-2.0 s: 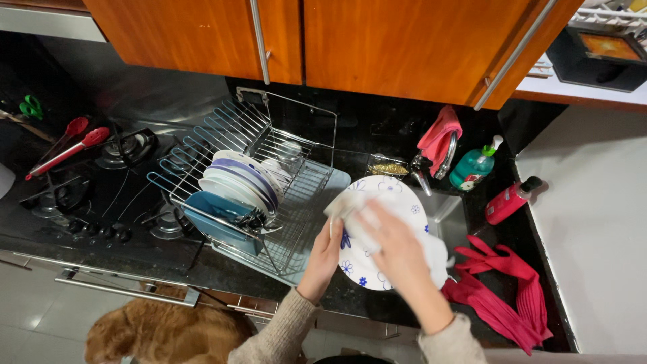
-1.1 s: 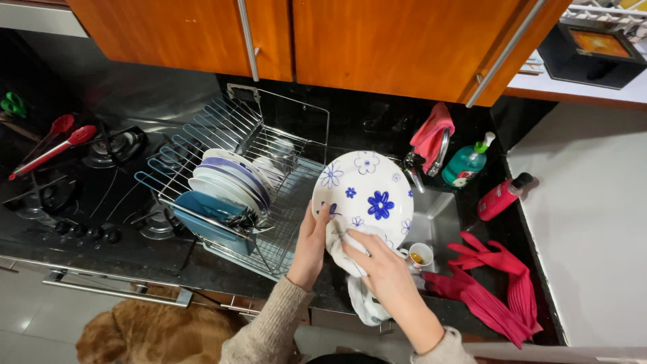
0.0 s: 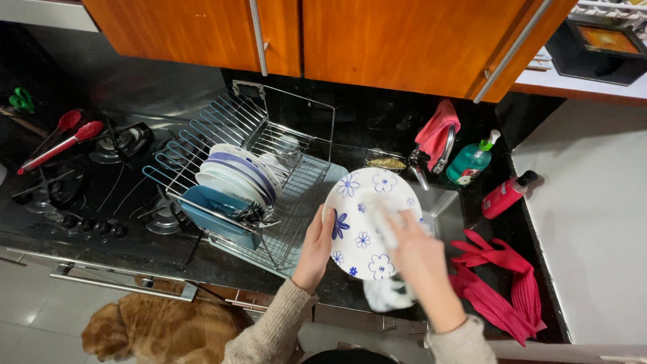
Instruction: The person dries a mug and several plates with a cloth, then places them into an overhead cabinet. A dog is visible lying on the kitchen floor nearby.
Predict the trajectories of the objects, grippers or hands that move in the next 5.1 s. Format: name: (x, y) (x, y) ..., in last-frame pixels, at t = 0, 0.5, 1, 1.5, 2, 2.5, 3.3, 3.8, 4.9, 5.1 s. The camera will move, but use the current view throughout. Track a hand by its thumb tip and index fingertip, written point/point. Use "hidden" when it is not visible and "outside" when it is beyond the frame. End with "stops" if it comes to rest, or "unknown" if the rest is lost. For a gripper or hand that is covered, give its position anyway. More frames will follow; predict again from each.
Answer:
white plate with blue flowers: (372, 223) (381, 226) (392, 225) (394, 224) (382, 224) (360, 189) (393, 212) (375, 224) (386, 240) (382, 244)
white dish cloth with black print: (387, 235) (388, 218) (372, 213) (399, 190) (416, 187) (365, 248) (433, 230) (399, 256) (371, 227) (397, 218)
left hand: (332, 207)/(344, 197) (342, 212)/(356, 206) (352, 206)/(362, 190) (355, 205)/(370, 194) (353, 213)/(361, 201) (321, 198)/(308, 191) (352, 204)/(358, 196) (343, 211)/(356, 206) (357, 211)/(381, 222) (357, 210)/(380, 222)
right hand: (398, 247)/(383, 212) (392, 239)/(382, 204) (386, 240)/(362, 207) (402, 216)/(388, 182) (416, 211)/(411, 180) (379, 262)/(351, 236) (422, 236)/(431, 234) (410, 260)/(391, 240) (369, 242)/(365, 222) (401, 221)/(397, 204)

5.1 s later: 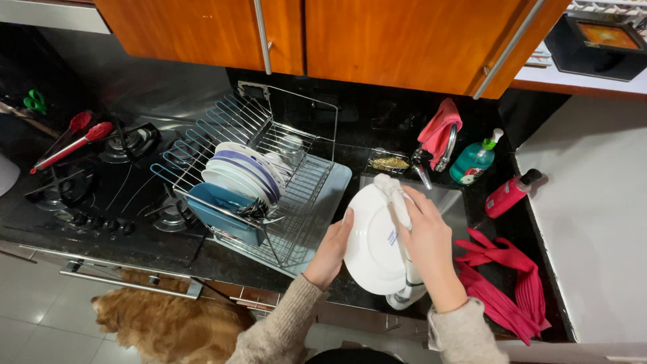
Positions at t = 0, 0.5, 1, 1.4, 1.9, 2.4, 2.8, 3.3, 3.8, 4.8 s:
white plate with blue flowers: (383, 239) (383, 237) (385, 239) (388, 234) (395, 235) (366, 200) (369, 207) (387, 226) (384, 220) (382, 214)
white dish cloth with black print: (398, 214) (366, 227) (421, 224) (390, 216) (388, 209) (377, 256) (425, 247) (372, 223) (388, 221) (376, 207)
left hand: (358, 205)/(381, 217) (350, 210)/(374, 215) (353, 207)/(381, 218) (357, 208)/(381, 213) (370, 205)/(384, 201) (326, 190)/(342, 185) (327, 177)/(347, 192) (350, 201)/(370, 209) (347, 187)/(368, 202) (354, 181)/(370, 198)
right hand: (402, 217)/(399, 200) (374, 233)/(361, 222) (429, 211)/(427, 204) (384, 231)/(384, 206) (401, 224)/(385, 199) (409, 271)/(368, 249) (425, 243)/(415, 228) (369, 238)/(362, 217) (394, 226)/(382, 205) (380, 210)/(369, 189)

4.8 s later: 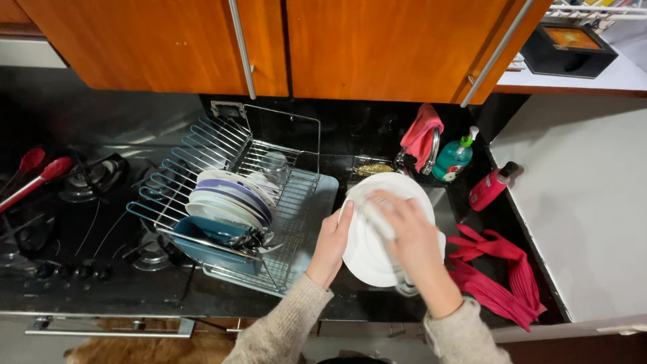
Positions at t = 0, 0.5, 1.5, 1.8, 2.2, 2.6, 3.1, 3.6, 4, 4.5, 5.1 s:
white plate with blue flowers: (387, 229) (372, 218) (551, 157) outside outside hidden hidden hidden hidden hidden hidden
white dish cloth with black print: (378, 220) (411, 268) (494, 254) (562, 209) (643, 115) outside outside outside outside outside outside
left hand: (354, 198)/(372, 213) (346, 202)/(351, 212) (436, 155)/(443, 144) (494, 74)/(498, 34) outside outside outside outside outside outside outside
right hand: (382, 223)/(369, 204) (417, 203)/(429, 200) (597, 189)/(587, 178) outside outside outside outside outside outside outside outside

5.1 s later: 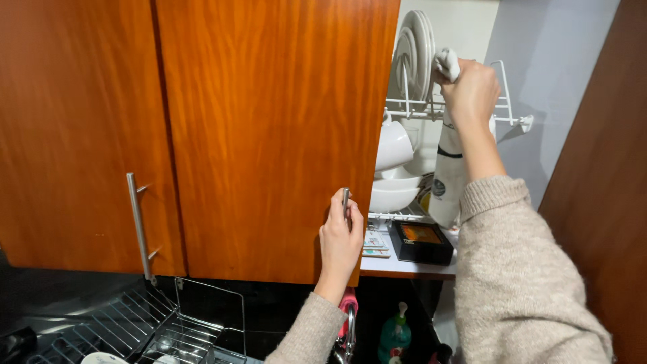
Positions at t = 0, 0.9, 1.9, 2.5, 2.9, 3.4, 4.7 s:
white dish cloth with black print: (448, 157) (426, 282) outside outside outside outside outside
left hand: (355, 208)/(348, 193) (339, 251)/(337, 212) outside outside/(136, 350) outside/(154, 361) (128, 358)/(132, 361) outside
right hand: (440, 72)/(446, 72) (418, 220)/(430, 186) outside outside outside outside outside

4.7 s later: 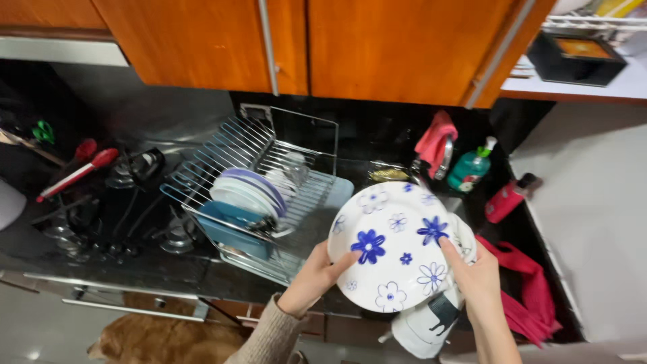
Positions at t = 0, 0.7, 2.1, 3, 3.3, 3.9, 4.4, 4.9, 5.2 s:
white plate with blue flowers: (391, 246) (372, 349) outside outside outside outside outside outside outside
white dish cloth with black print: (433, 313) (378, 309) outside outside outside outside outside outside outside
left hand: (360, 253)/(367, 234) outside/(347, 342) outside outside outside outside outside outside outside
right hand: (441, 242)/(444, 234) (393, 353)/(363, 336) outside outside outside outside outside outside outside

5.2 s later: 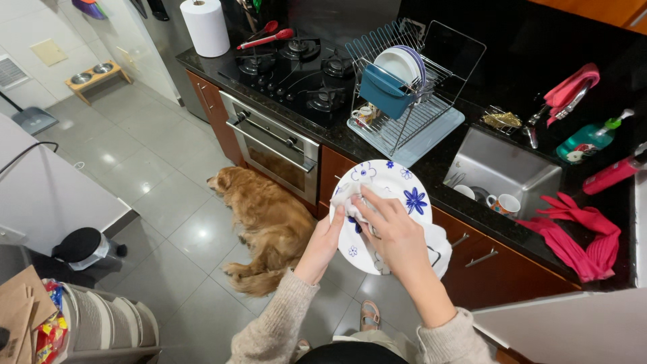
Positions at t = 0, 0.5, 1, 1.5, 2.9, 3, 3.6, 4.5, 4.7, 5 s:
white plate with blue flowers: (381, 216) (381, 219) (357, 193) (364, 217) (376, 226) (374, 228) (376, 229) (373, 226) (354, 212) (334, 187)
white dish cloth with black print: (362, 202) (386, 187) (350, 228) (384, 195) (369, 225) (394, 211) (356, 230) (370, 194) (393, 192) (354, 227)
left hand: (345, 204)/(368, 211) (349, 205)/(371, 213) (332, 204)/(338, 193) (343, 213)/(354, 214) (338, 217)/(360, 219) (342, 220)/(364, 224) (339, 219)/(358, 222) (341, 212)/(361, 226) (325, 207)/(346, 214) (304, 198)/(311, 185)
right hand: (362, 223)/(352, 201) (389, 203)/(380, 179) (355, 246)/(341, 229) (383, 213)/(376, 185) (373, 243)/(365, 226) (394, 222)/(390, 201) (356, 244)/(346, 222) (375, 216)/(359, 193) (405, 218)/(388, 186) (361, 248)/(342, 222)

